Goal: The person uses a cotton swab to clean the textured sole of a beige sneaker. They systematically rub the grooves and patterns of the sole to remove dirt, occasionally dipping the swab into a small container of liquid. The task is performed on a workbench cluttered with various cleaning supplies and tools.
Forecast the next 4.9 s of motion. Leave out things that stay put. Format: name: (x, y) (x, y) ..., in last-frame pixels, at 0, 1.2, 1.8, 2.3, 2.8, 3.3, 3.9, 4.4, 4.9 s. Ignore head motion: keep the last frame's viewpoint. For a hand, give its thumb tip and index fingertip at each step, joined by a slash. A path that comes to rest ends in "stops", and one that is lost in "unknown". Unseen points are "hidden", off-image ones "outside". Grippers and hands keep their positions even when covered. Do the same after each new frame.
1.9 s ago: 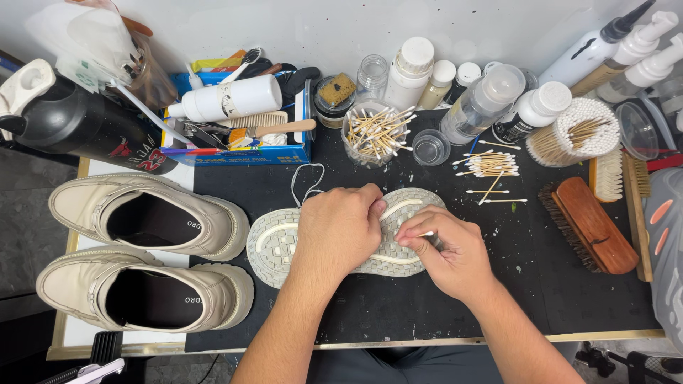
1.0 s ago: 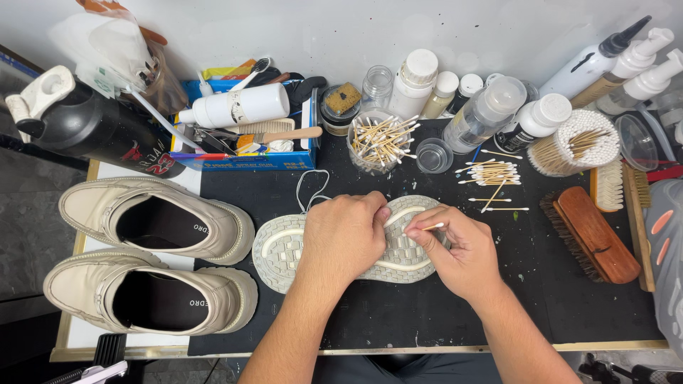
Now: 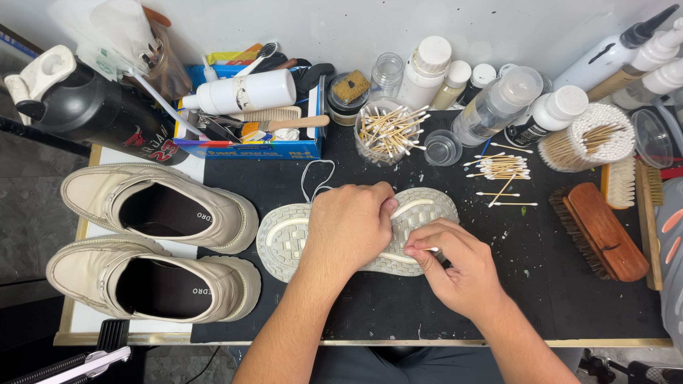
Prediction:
wooden cotton swab: (423, 250) (407, 226) (422, 239) (439, 255) (439, 256) (431, 258) (432, 254) (431, 254) (420, 248)
right hand: (410, 250)/(418, 247) (399, 231)/(405, 227) (411, 243)/(416, 242) (423, 258)/(430, 257) (423, 257)/(435, 258) (417, 256)/(426, 255) (418, 255)/(426, 253) (414, 254)/(424, 255) (412, 250)/(418, 247)

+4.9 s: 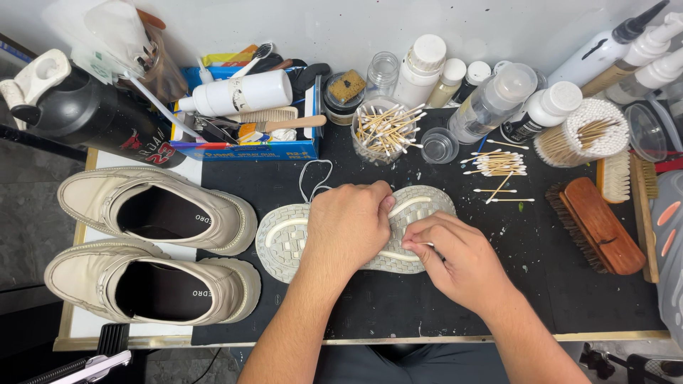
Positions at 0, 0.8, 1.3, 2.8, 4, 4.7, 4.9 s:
wooden cotton swab: (417, 244) (420, 240) (418, 247) (411, 230) (421, 226) (414, 233) (412, 235)
left hand: (389, 198)/(386, 200) (389, 199)/(386, 201) (389, 199)/(386, 203) (375, 282)/(366, 206) stops
right hand: (409, 246)/(415, 243) (409, 242)/(416, 243) (408, 247)/(412, 247) (399, 225)/(401, 223) (407, 226)/(411, 223) (402, 232)/(405, 229) (400, 232)/(405, 230)

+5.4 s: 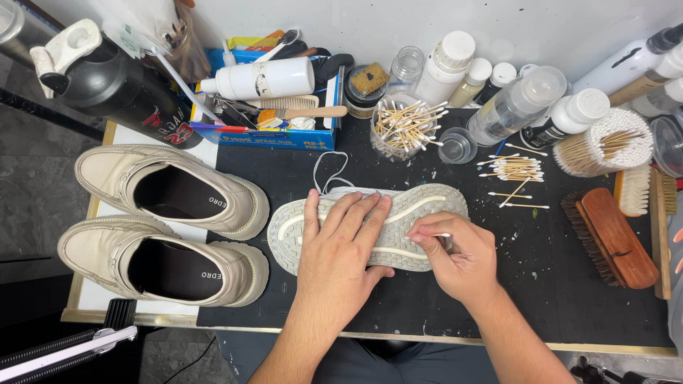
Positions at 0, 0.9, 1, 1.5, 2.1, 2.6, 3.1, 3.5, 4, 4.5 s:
wooden cotton swab: (430, 236) (427, 238) (431, 236) (446, 243) (474, 154) (436, 243) (433, 245) (433, 240) (433, 242) (428, 242)
right hand: (413, 235)/(419, 232) (415, 237)/(418, 236) (417, 236)/(422, 233) (433, 245)/(438, 242) (470, 155)/(475, 152) (432, 248)/(432, 242) (421, 246)/(426, 244) (420, 241)/(427, 238) (419, 243)/(424, 241) (413, 243)/(422, 240)

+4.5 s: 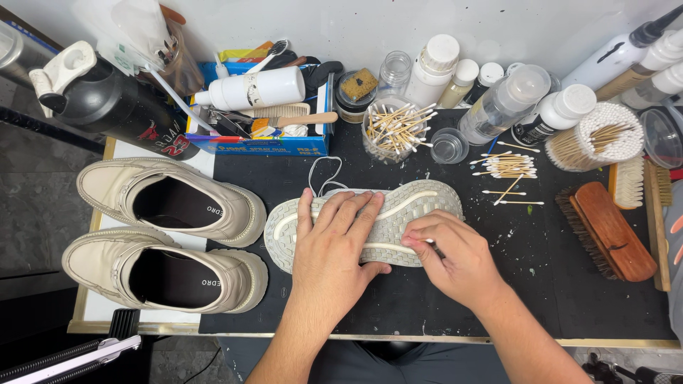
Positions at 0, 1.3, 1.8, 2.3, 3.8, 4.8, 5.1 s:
wooden cotton swab: (419, 240) (429, 239) (445, 238) (475, 185) hidden hidden hidden
wooden cotton swab: (508, 189) (508, 189) (508, 189) hidden (475, 160) (431, 219) (425, 217)
left hand: (386, 274)/(379, 193) (386, 276)/(378, 195) (387, 275)/(379, 192) (384, 283)/(383, 208) (366, 223)/(379, 205) stops
right hand: (405, 241)/(414, 238) (416, 238)/(422, 238) (432, 240)/(437, 237) (473, 190)/(473, 181) (470, 163)/(473, 154) (418, 229)/(421, 222) (412, 223)/(412, 216)

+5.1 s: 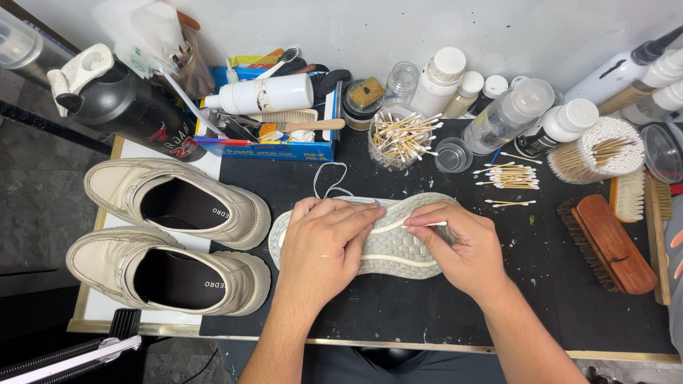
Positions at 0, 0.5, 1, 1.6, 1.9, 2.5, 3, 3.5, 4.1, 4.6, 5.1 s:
wooden cotton swab: (427, 225) (425, 226) (410, 227) (418, 231) (414, 232) (402, 236) (401, 236) (402, 238) (413, 236) (411, 247) (412, 247)
right hand: (414, 230)/(414, 223) (411, 232)/(412, 228) (400, 233)/(404, 228) (411, 236)/(411, 231) (408, 237)/(407, 234) (402, 242)/(399, 237) (405, 241)/(400, 238) (404, 243)/(401, 240) (408, 242)/(407, 238) (414, 250)/(408, 245) (408, 248)/(409, 246)

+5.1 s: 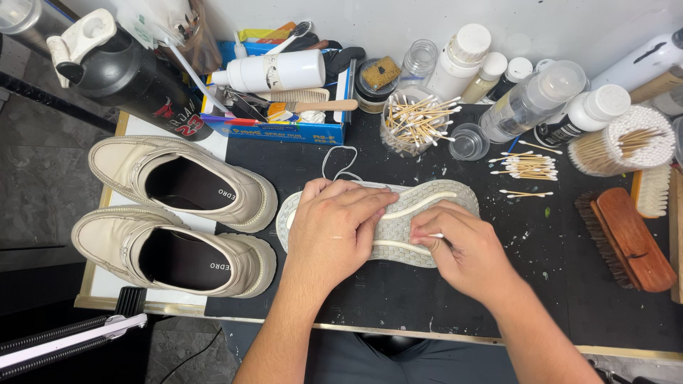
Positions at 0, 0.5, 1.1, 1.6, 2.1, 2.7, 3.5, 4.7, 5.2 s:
wooden cotton swab: (427, 236) (428, 246) (486, 177) (485, 147) (428, 243) (426, 238) (418, 241) (427, 230) (416, 236)
right hand: (421, 236)/(422, 234) (416, 243)/(421, 240) (473, 178)/(472, 174) (477, 152)/(482, 144) (416, 243)/(419, 237) (417, 237)/(417, 234) (419, 242)/(415, 237) (413, 233)/(418, 232) (407, 232)/(412, 231)

